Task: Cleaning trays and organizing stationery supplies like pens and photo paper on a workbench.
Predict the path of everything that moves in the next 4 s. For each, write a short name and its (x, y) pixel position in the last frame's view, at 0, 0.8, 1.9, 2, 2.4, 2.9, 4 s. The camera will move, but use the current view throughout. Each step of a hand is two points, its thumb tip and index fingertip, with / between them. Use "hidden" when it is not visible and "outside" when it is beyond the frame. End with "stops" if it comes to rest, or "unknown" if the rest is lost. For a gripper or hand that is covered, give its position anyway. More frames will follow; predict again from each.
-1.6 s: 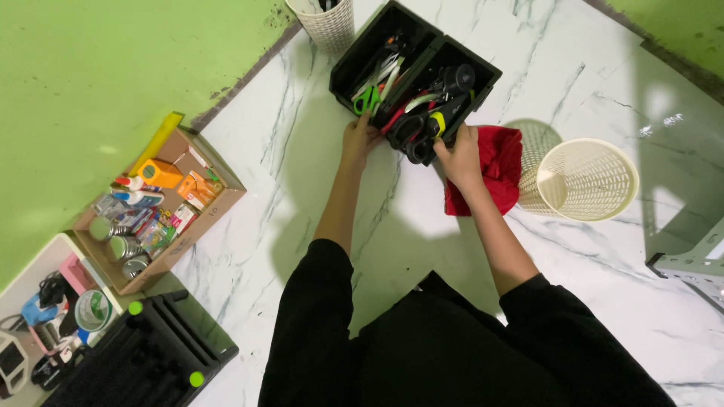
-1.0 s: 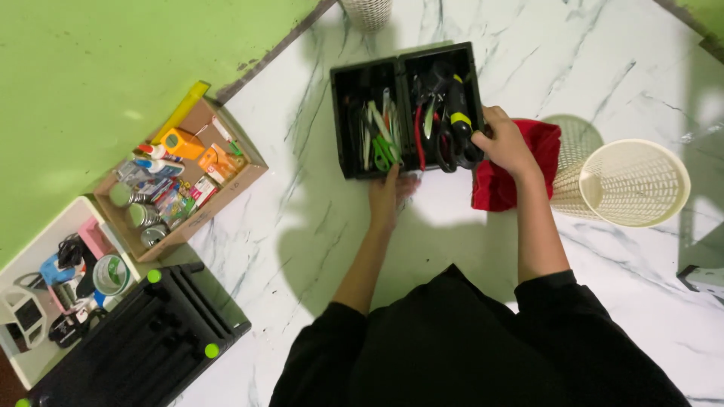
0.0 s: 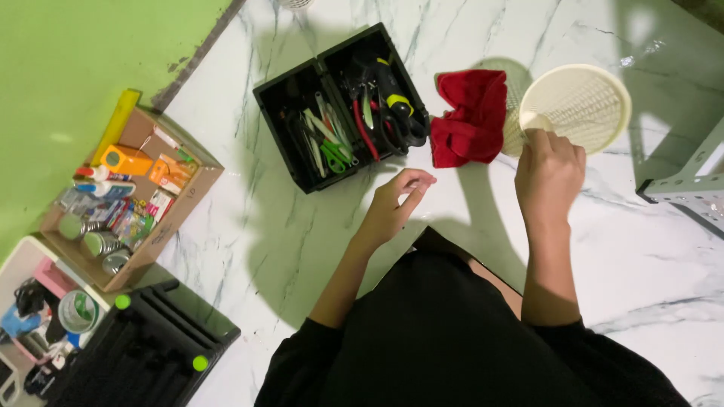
cream mesh cup: (571, 110) (267, 221) (224, 185) (225, 183) (200, 193) stops
green scissors: (333, 153) (333, 153) (333, 153) (318, 173) (281, 178) (207, 189) (195, 175)
white-handled scraper: (320, 127) (320, 127) (283, 121) (280, 121) (205, 148) (217, 152) (220, 168)
left hand: (425, 185)/(430, 179) (307, 248)/(254, 247) (267, 205)/(208, 203) (265, 206)/(204, 200) (222, 206)/(190, 182) (234, 201)/(208, 183) (191, 213)/(156, 203)
right hand: (531, 145)/(528, 142) (319, 210)/(308, 203) (302, 133)/(298, 122) (293, 127)/(293, 119) (221, 147)/(188, 122) (215, 147)/(203, 121) (240, 145)/(231, 139)

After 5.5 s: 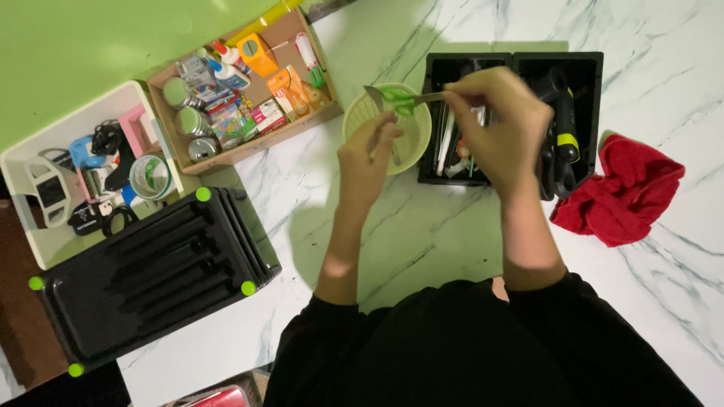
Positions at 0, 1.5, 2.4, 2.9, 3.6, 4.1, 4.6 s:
green scissors: (409, 99) (399, 123) stops
bunch of black and white craft knives: (445, 141) (445, 141) (442, 108) (432, 86) (335, 127) (370, 103) (378, 104)
left hand: (390, 129)/(392, 115) (370, 124)/(351, 104) (375, 125)/(356, 104) (412, 129)/(395, 85) (324, 122)/(327, 113) (379, 112)/(376, 106) (389, 111)/(375, 85)
right hand: (448, 95)/(455, 88) (440, 126)/(444, 100) (432, 136)/(443, 94) (433, 129)/(465, 58) (454, 110)/(449, 95) (427, 144)/(439, 121) (424, 160)/(429, 117)

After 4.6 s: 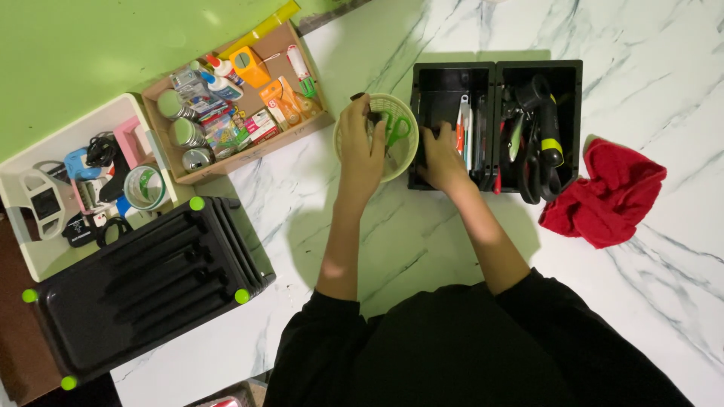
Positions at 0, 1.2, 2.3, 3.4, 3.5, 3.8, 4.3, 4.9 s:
bunch of black and white craft knives: (369, 116) (384, 142) stops
blue paintbrush: hidden hidden hidden (414, 119) (414, 118) (414, 123) (429, 108) (390, 130)
left hand: (381, 122)/(366, 96) (361, 133)/(364, 121) (362, 136)/(365, 126) (371, 140)/(373, 129) (371, 139)/(374, 128) (371, 138)/(374, 128) (360, 145)/(364, 120) (366, 139)/(360, 113)
right hand: (417, 168)/(421, 126) (419, 158)/(419, 142) (416, 140)/(420, 145) (416, 132)/(415, 132) (415, 130)/(413, 131) (411, 134)/(420, 125) (422, 129)/(420, 118) (437, 135)/(417, 120)

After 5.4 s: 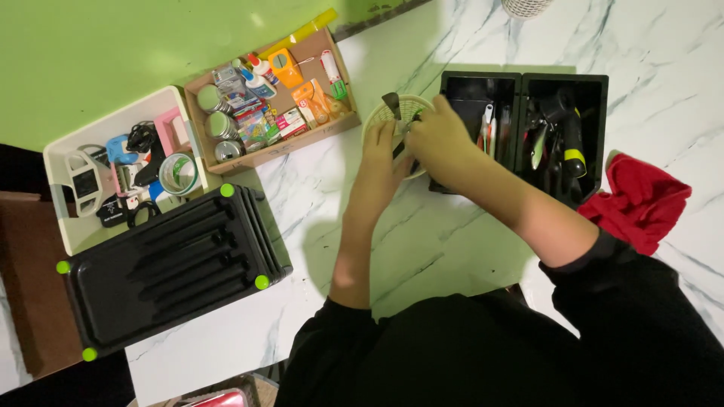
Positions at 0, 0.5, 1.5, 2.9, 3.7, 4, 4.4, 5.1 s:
blue paintbrush: (409, 127) (432, 154) (432, 154) (432, 154) hidden hidden hidden hidden
bunch of slim craft tools: (494, 130) (494, 130) (496, 139) (501, 135) (412, 111) (418, 124) (423, 117) (437, 139)
orange cutter: (483, 137) (483, 137) hidden (483, 115) (478, 121) (478, 121) (478, 121) (465, 116)
left hand: (410, 156)/(393, 119) (418, 162)/(404, 129) (469, 171)/(466, 145) (497, 136)/(493, 128) (401, 130)/(398, 117) (410, 144)/(394, 124) (416, 140)/(400, 118) (418, 145)/(414, 124)
right hand: (429, 151)/(431, 150) (462, 120)/(456, 104) (480, 153)/(483, 138) (529, 156)/(537, 131) (470, 147)/(453, 142) (476, 142)/(468, 133) (460, 184)/(458, 172) (464, 136)/(469, 127)

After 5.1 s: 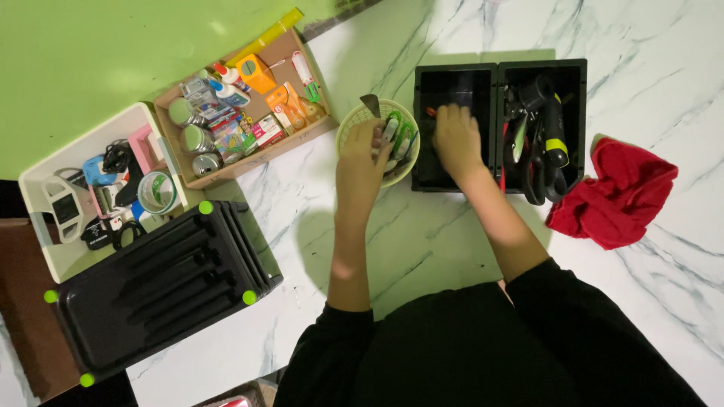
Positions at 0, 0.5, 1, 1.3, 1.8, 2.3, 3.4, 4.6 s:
cream mesh cup: (379, 142) (379, 142) (379, 142) (379, 142) (379, 142) (373, 131) (321, 32) (321, 32)
orange cutter: (432, 112) (436, 104) (440, 94) (386, 123) (356, 143) (319, 28) stops
left hand: (390, 145)/(383, 124) (404, 142)/(404, 115) (382, 128)/(378, 117) (362, 133)/(359, 116) (344, 150)/(337, 129) (377, 171)/(354, 139) (380, 108)/(373, 93) outside
right hand: (440, 128)/(444, 119) (437, 137)/(438, 116) (434, 111)/(455, 71) (377, 138)/(395, 112) (349, 151)/(347, 126) (408, 131)/(408, 112) (417, 105)/(420, 63) (488, 118)/(499, 76)

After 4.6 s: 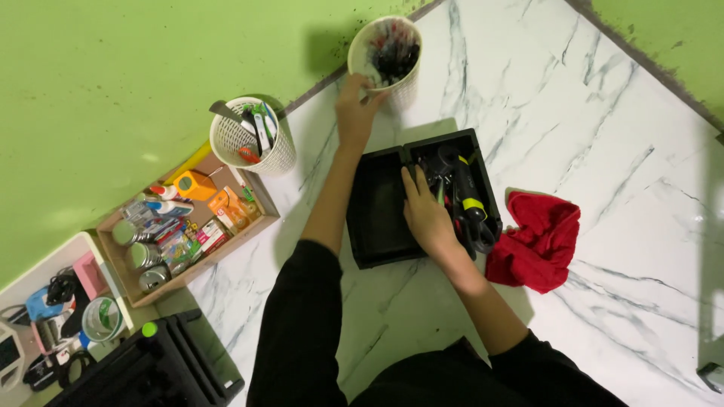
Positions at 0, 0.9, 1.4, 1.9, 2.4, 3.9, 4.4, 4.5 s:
black two-compartment organizer: (422, 197) (399, 217) (379, 238) stops
cream mesh cup of pens: (385, 59) (277, 268) (281, 272) (276, 279) (263, 300) (276, 288) stops
bunch of red pens: (390, 40) (390, 40) (390, 40) (299, 238) (294, 251) (357, 234) (345, 251) (342, 256)
left hand: (387, 94)/(370, 84) (286, 302)/(268, 304) (287, 306)/(270, 302) (286, 316)/(265, 309) (291, 321)/(251, 291) (283, 293)/(258, 270) (310, 281)/(266, 251) (312, 277)/(271, 247)
right hand: (407, 203)/(407, 169) (394, 229)/(381, 198) (299, 271)/(283, 256) (288, 278)/(286, 275) (272, 292)/(271, 284) (361, 266)/(361, 235) (352, 275)/(348, 255) (345, 273)/(337, 252)

